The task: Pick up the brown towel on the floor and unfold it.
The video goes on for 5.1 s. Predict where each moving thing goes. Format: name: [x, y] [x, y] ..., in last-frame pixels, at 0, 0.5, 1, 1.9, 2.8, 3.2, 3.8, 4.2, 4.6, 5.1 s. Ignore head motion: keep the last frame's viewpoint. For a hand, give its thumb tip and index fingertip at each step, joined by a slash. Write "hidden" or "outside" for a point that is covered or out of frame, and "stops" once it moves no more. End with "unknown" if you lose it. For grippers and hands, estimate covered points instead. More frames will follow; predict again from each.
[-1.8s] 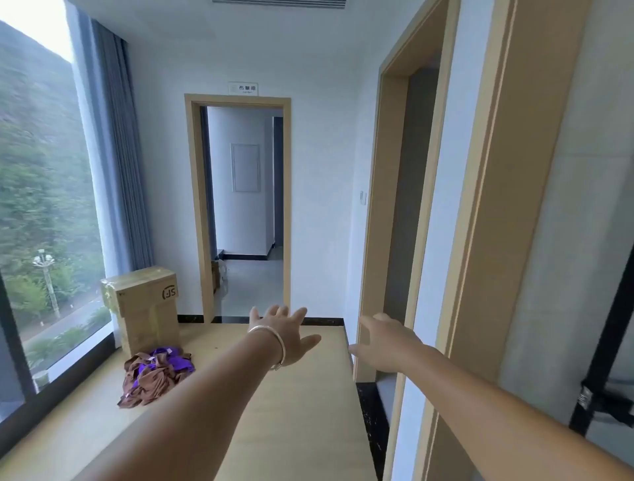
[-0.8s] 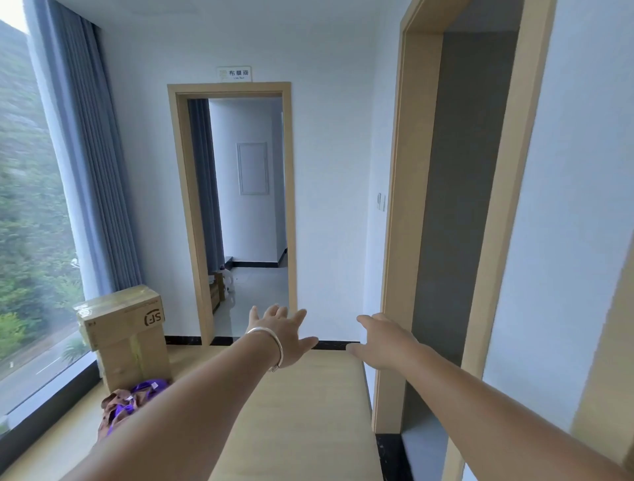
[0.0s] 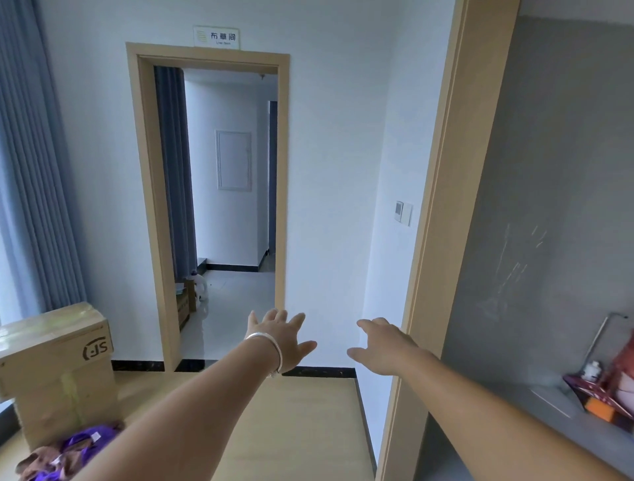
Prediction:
brown towel: hidden hidden hidden hidden [55, 467] [55, 467] [55, 467] [53, 478] [59, 475] [48, 445]
left hand: [314, 339]/[302, 311] [321, 273]/[312, 257] [325, 257]/[317, 247] [232, 252]/[221, 249] [128, 310]/[107, 316] [82, 362]/[64, 374] [71, 435]/[59, 453] [66, 461]/[46, 478] [59, 464]/[62, 468] [33, 439]/[31, 439]
right hand: [349, 346]/[358, 318] [347, 279]/[352, 264] [345, 261]/[350, 251] [247, 252]/[246, 244] [148, 291]/[135, 288] [108, 334]/[95, 335] [79, 412]/[60, 418] [77, 446]/[68, 445] [78, 457]/[71, 460] [49, 450]/[21, 459]

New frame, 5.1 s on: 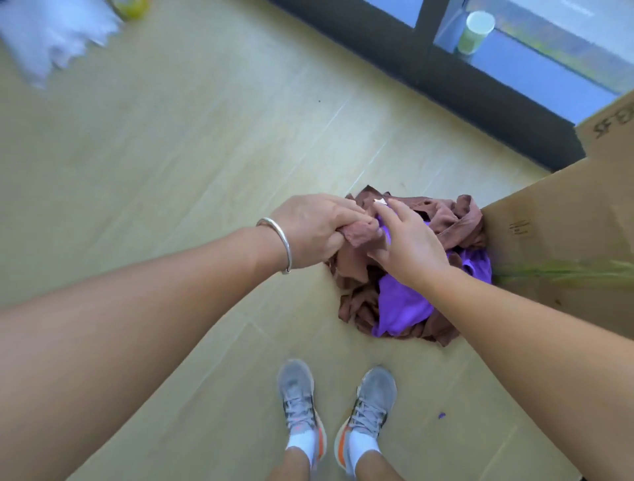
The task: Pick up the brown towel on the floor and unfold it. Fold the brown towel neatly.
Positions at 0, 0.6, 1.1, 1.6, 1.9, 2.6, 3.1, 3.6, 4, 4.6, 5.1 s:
brown towel: [357, 253] [129, 241] outside outside outside [21, 396] outside outside [81, 416] [175, 368] [201, 330]
left hand: [345, 227]/[370, 222] outside/[25, 169] outside outside outside outside outside outside outside [145, 432]/[143, 436] [171, 347]/[150, 339]
right hand: [370, 250]/[374, 207] [149, 232]/[151, 227] outside outside outside outside outside outside [193, 367]/[194, 368] [226, 318]/[230, 320] [204, 293]/[192, 277]

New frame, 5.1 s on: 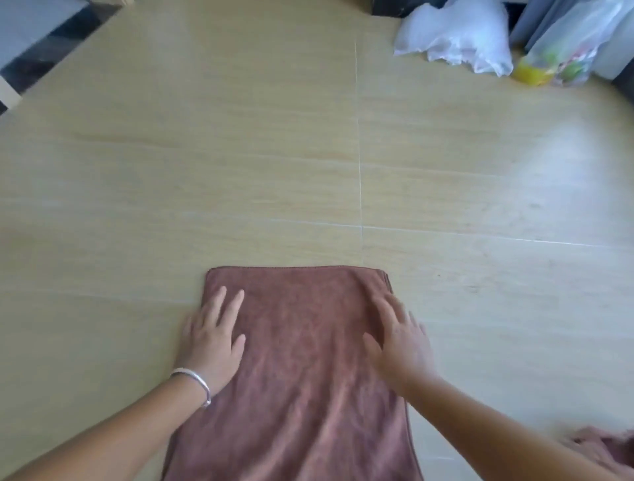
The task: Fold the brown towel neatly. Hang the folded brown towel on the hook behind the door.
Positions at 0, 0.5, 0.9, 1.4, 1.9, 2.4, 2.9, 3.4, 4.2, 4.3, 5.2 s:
brown towel: [300, 372] [303, 323] [303, 335] [305, 330] [338, 287] hidden hidden hidden hidden hidden hidden
left hand: [240, 337]/[237, 296] [254, 337]/[248, 300] [234, 465]/[241, 397] [195, 418]/[230, 390] [160, 252]/[184, 262] unknown
right hand: [368, 335]/[375, 298] [344, 343]/[349, 309] [346, 443]/[340, 386] [390, 415]/[371, 386] [519, 238]/[473, 237] unknown

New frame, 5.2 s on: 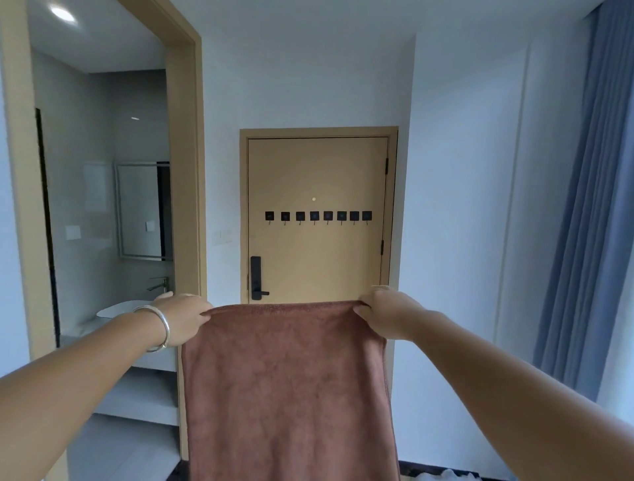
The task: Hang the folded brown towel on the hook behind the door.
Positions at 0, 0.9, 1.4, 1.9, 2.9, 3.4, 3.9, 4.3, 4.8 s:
brown towel: [287, 395] [280, 300] [267, 281] [278, 266] [262, 252] [258, 248] [265, 236] stops
left hand: [205, 309]/[199, 326] [234, 263]/[231, 272] [229, 257]/[226, 265] [244, 246]/[242, 252] [240, 237]/[240, 242] [240, 234]/[242, 236] [243, 227]/[250, 228] [248, 221]/[255, 217] [254, 223]/[258, 223]
right hand: [355, 303]/[359, 312] [320, 258]/[323, 263] [300, 251]/[303, 256] [303, 239]/[305, 244] [284, 234]/[287, 239] [280, 232]/[281, 236] [282, 222]/[278, 222] [280, 219]/[275, 217] [278, 225]/[277, 224]

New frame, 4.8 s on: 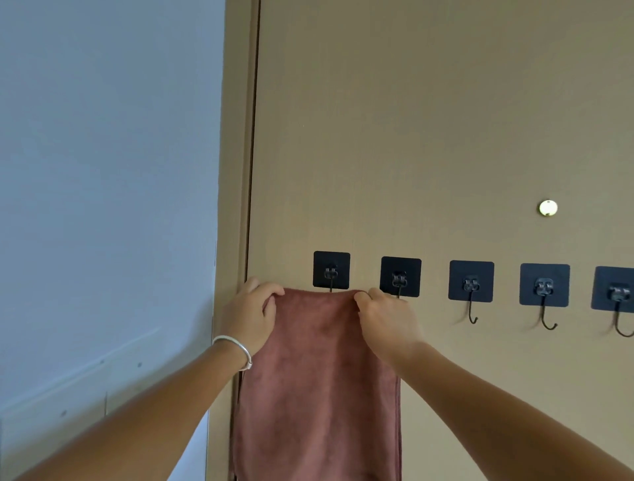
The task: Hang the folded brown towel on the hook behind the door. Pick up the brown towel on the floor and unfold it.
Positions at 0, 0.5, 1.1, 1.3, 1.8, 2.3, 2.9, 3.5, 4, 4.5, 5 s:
brown towel: [317, 387] [320, 382] [322, 405] [312, 409] [314, 398] [330, 419] [330, 419] hidden hidden hidden hidden
left hand: [268, 298]/[283, 297] [276, 286]/[298, 273] [305, 343]/[312, 349] [298, 365]/[302, 363] [297, 320]/[293, 296] [374, 325]/[375, 294] outside unknown
right hand: [369, 312]/[360, 302] [373, 310]/[361, 296] [343, 355]/[340, 350] [334, 356]/[332, 350] [343, 350]/[335, 343] [418, 348]/[406, 329] outside unknown

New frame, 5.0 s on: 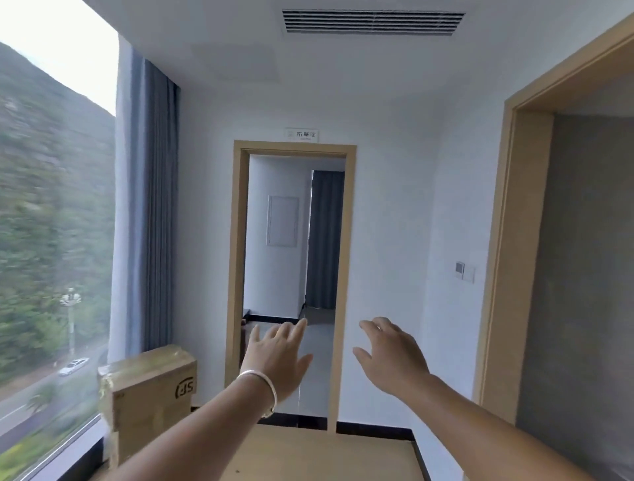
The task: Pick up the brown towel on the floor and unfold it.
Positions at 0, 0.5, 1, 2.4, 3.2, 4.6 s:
left hand: [313, 351]/[304, 313] [346, 312]/[338, 289] [349, 297]/[342, 281] [350, 271]/[346, 263] [287, 268]/[281, 261] [182, 395]/[166, 406]
right hand: [356, 342]/[360, 319] [385, 305]/[387, 290] [382, 296]/[383, 285] [374, 270]/[376, 264] [301, 264]/[300, 260] [187, 375]/[174, 379]

